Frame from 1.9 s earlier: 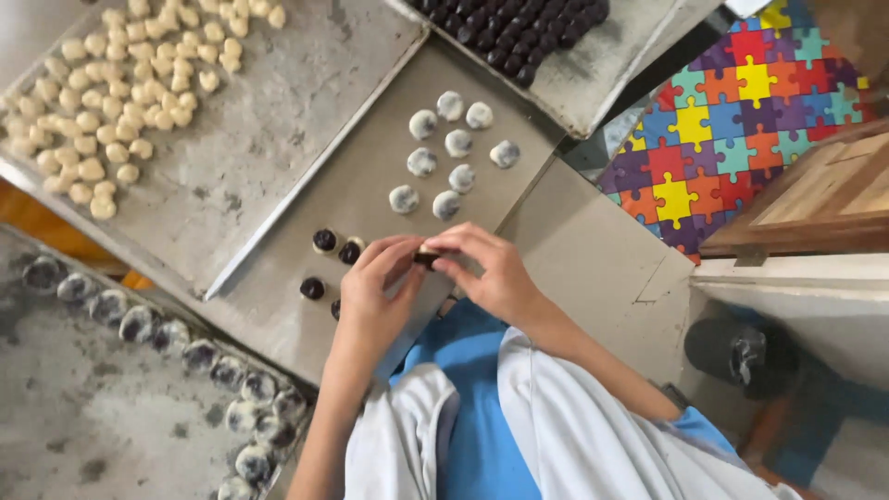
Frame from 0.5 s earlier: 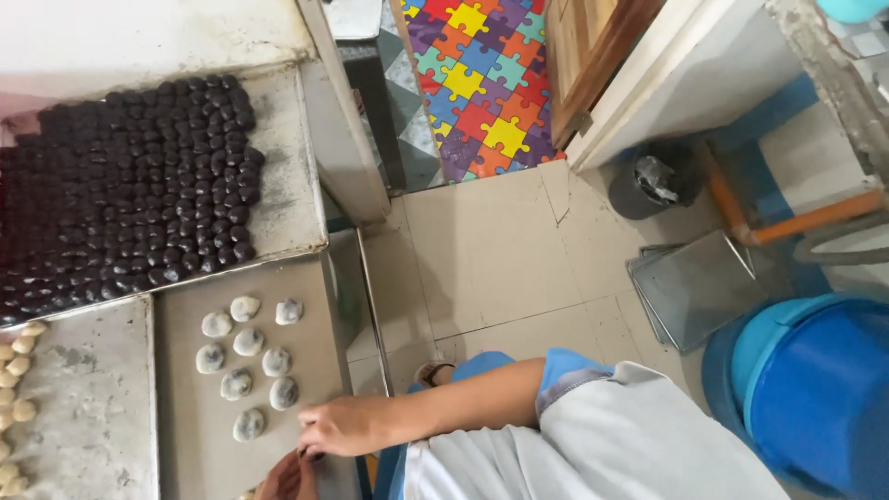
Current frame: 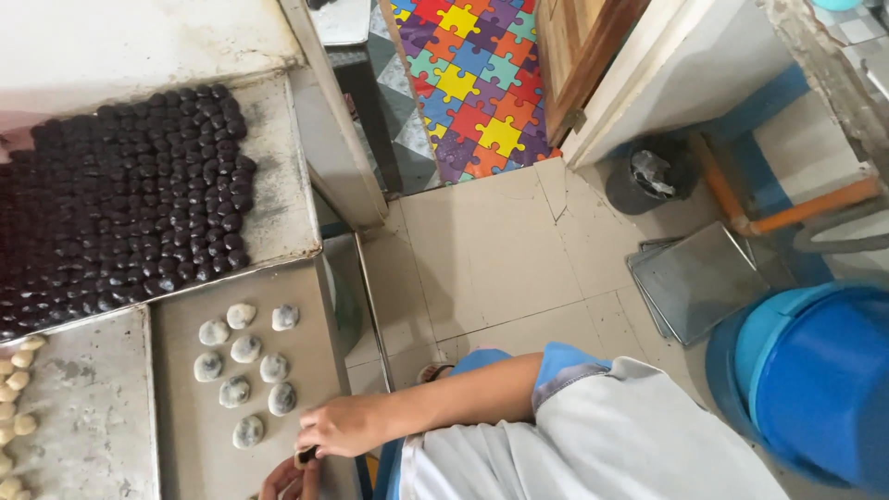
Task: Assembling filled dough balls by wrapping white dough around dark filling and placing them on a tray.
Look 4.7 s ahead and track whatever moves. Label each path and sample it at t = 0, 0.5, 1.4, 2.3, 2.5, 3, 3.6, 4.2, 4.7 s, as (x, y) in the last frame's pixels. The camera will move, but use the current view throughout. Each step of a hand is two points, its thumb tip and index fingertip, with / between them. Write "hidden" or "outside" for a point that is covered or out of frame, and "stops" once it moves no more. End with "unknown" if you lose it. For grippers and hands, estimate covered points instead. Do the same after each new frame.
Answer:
filled dough ball: (306, 454) (309, 448) (304, 443) (303, 432) (310, 430) (295, 452) (312, 442) (209, 443) (209, 443)
filled dough ball: outside outside outside outside outside outside (259, 491) outside (292, 487)
left hand: (313, 460)/(297, 459) (320, 452)/(294, 449) (300, 451)/(296, 449) (302, 453)/(272, 459) (323, 443)/(281, 440) outside (267, 497)/outside outside (286, 493)/(274, 484)
right hand: (321, 455)/(303, 449) (317, 450)/(296, 447) (300, 450)/(291, 454) (299, 419)/(293, 414) (297, 429)/(333, 409) (284, 477)/(328, 425) (312, 451)/(295, 450) outside (291, 487)/(268, 484)

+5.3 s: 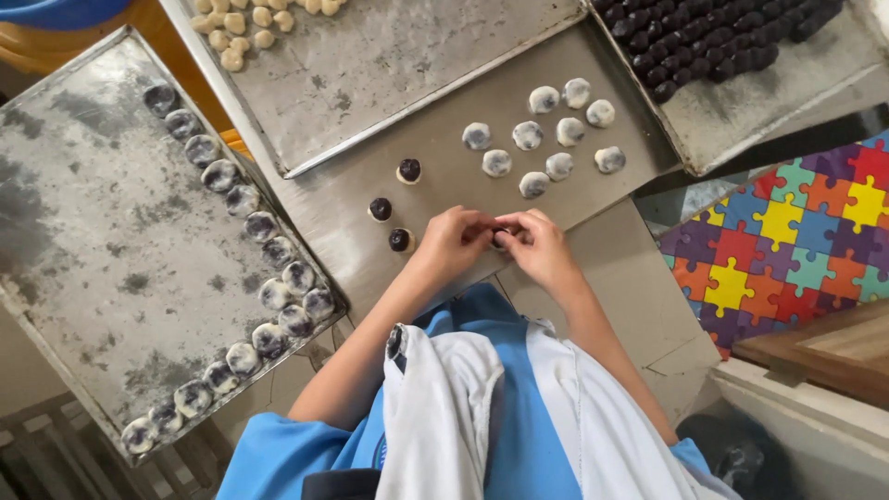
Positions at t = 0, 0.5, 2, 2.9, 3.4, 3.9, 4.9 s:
filled dough ball: (500, 237) (493, 237) (490, 237) (490, 239) (468, 190) (455, 186) (455, 186)
filled dough ball: (400, 240) (400, 240) (400, 240) (406, 242) (417, 257) (462, 232) (476, 240)
left hand: (490, 236)/(494, 224) (487, 227)/(491, 222) (498, 249)/(494, 227) (397, 246)/(403, 228) (417, 273)/(413, 246) (454, 236)/(456, 213) (472, 240)/(471, 231)
right hand: (499, 235)/(498, 221) (504, 247)/(499, 240) (491, 234)/(520, 256) (491, 241)/(487, 225) (463, 218)/(456, 202) (471, 240)/(464, 222) (489, 252)/(486, 246)

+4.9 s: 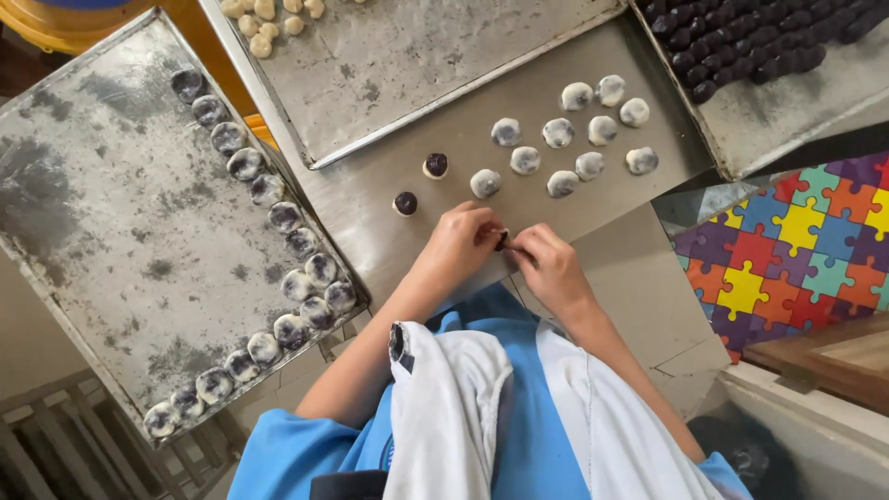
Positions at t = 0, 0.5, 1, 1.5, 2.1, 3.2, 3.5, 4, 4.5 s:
filled dough ball: (501, 239) (504, 230) (500, 225) (498, 226) (497, 225) (513, 184) stops
filled dough ball: (406, 203) (406, 203) (406, 203) (406, 203) (406, 203) (480, 255) (508, 235) (486, 250) (482, 238)
left hand: (498, 238)/(497, 229) (493, 230)/(501, 220) (495, 235)/(496, 205) (489, 234)/(500, 217) (508, 229)/(492, 203) (481, 262)/(481, 237) (514, 247)/(509, 220) (484, 259)/(482, 241) (477, 239)/(475, 227)
right hand: (514, 252)/(512, 245) (515, 246)/(511, 236) (508, 242)/(504, 222) (521, 214)/(516, 204) (513, 232)/(535, 248) (509, 259)/(507, 221) (519, 249)/(521, 209) (488, 247)/(484, 235) (490, 250)/(488, 237)

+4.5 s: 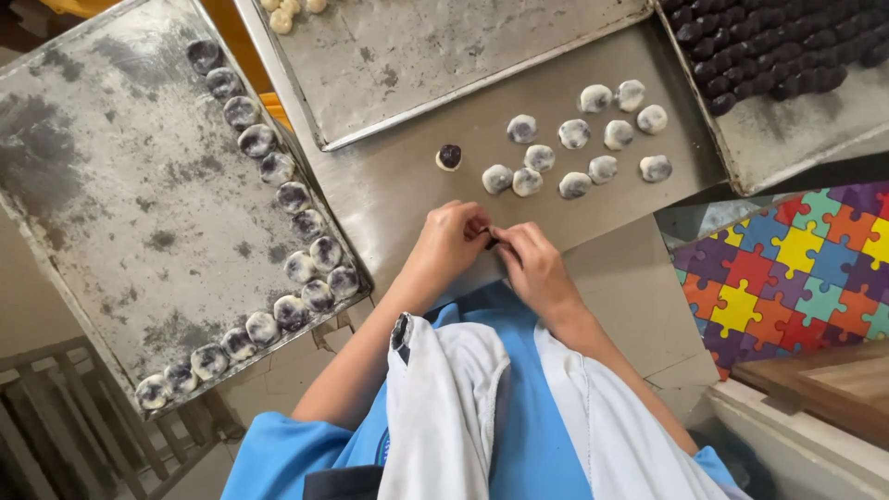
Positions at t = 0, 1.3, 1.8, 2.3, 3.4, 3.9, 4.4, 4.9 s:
filled dough ball: (490, 236) (492, 240) (492, 249) (491, 244) (481, 143) stops
filled dough ball: (449, 157) (449, 157) (449, 157) hidden (456, 206) (494, 227) (486, 235) (480, 227)
left hand: (486, 236)/(485, 224) (487, 250)/(484, 234) (496, 262)/(493, 238) (456, 149)/(455, 145) (452, 212)/(457, 187) (495, 238)/(494, 216) (492, 245)/(484, 227) (475, 240)/(471, 215)
right hand: (498, 248)/(497, 235) (496, 246)/(491, 237) (489, 245)/(521, 267) (493, 252)/(526, 254) (468, 225)/(471, 188) (493, 233)/(492, 208) (495, 236)/(499, 230) (493, 236)/(489, 208)

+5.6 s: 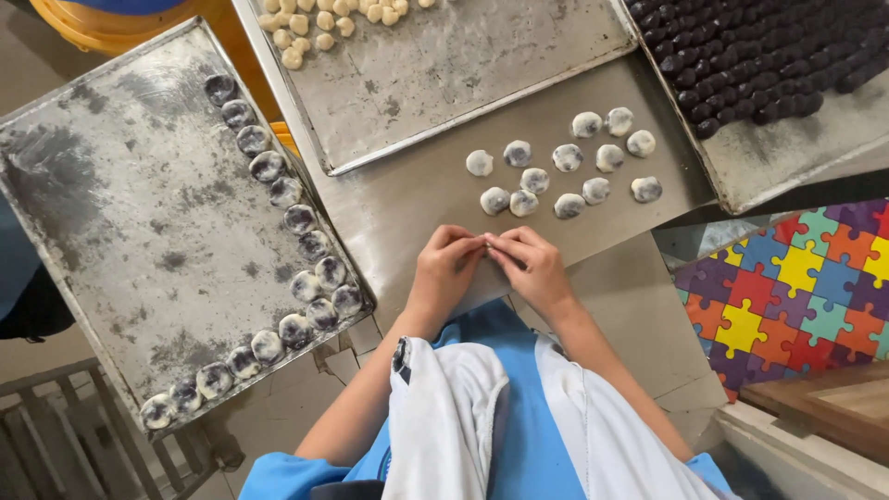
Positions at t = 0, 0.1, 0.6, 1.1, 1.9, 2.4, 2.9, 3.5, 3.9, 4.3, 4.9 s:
filled dough ball: (495, 200) (495, 200) (495, 200) (495, 200) (496, 212) (446, 248) (393, 256) (358, 242) (304, 211) (208, 89) (174, 33)
filled dough ball: (485, 243) (485, 239) (483, 241) (485, 239) (404, 273) (340, 299) (186, 72) (201, 67) (211, 64) stops
left hand: (480, 251)/(481, 243) (479, 250)/(483, 235) (485, 254)/(471, 209) (493, 251)/(486, 224) (490, 285)/(484, 265) (347, 310)/(330, 284) (184, 71)/(178, 78) (212, 89)/(197, 44) (219, 101)/(220, 56) (202, 93)/(203, 79) (156, 21)/(152, 14)
right hand: (489, 252)/(484, 238) (490, 250)/(482, 235) (503, 226)/(508, 233) (494, 242)/(509, 246) (501, 225)/(499, 210) (455, 254)/(445, 240) (399, 264)/(395, 253) (360, 251)/(359, 237) (311, 219)/(304, 203) (328, 213)/(337, 197) (372, 280)/(372, 281)

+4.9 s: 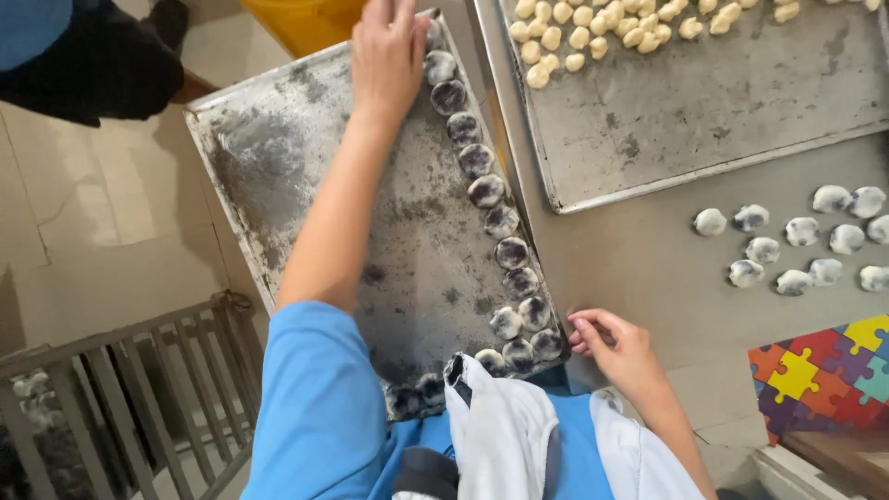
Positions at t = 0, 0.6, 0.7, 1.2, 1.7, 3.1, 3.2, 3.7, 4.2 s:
filled dough ball: (751, 218) (751, 218) (751, 218) (743, 215) (707, 274) (489, 340) stops
filled dough ball: (745, 272) (745, 272) (745, 272) (745, 272) (745, 272) (745, 272) (745, 272) (751, 273) (640, 356)
filled dough ball: (710, 222) (710, 222) (710, 222) (717, 220) (621, 307) (481, 361) (471, 365) stops
filled dough ball: (763, 250) (763, 250) (763, 250) (763, 250) (763, 250) (763, 250) (763, 250) (773, 263) (731, 309)
left hand: (421, 19)/(414, 10) (467, 58)/outside (517, 80)/(512, 0) (696, 217)/(710, 204) (616, 312)/(615, 282) (492, 402)/(461, 352) (499, 401)/(465, 353) (745, 277)/(739, 266) (647, 357)/(637, 340)
right hand: (579, 325)/(570, 323) (579, 329)/(571, 325) (643, 293)/(635, 286) (744, 225)/(756, 200) (709, 281)/(705, 258) (550, 364)/(532, 321) (636, 295)/(624, 269) (771, 265)/(769, 248) (735, 306)/(737, 292)

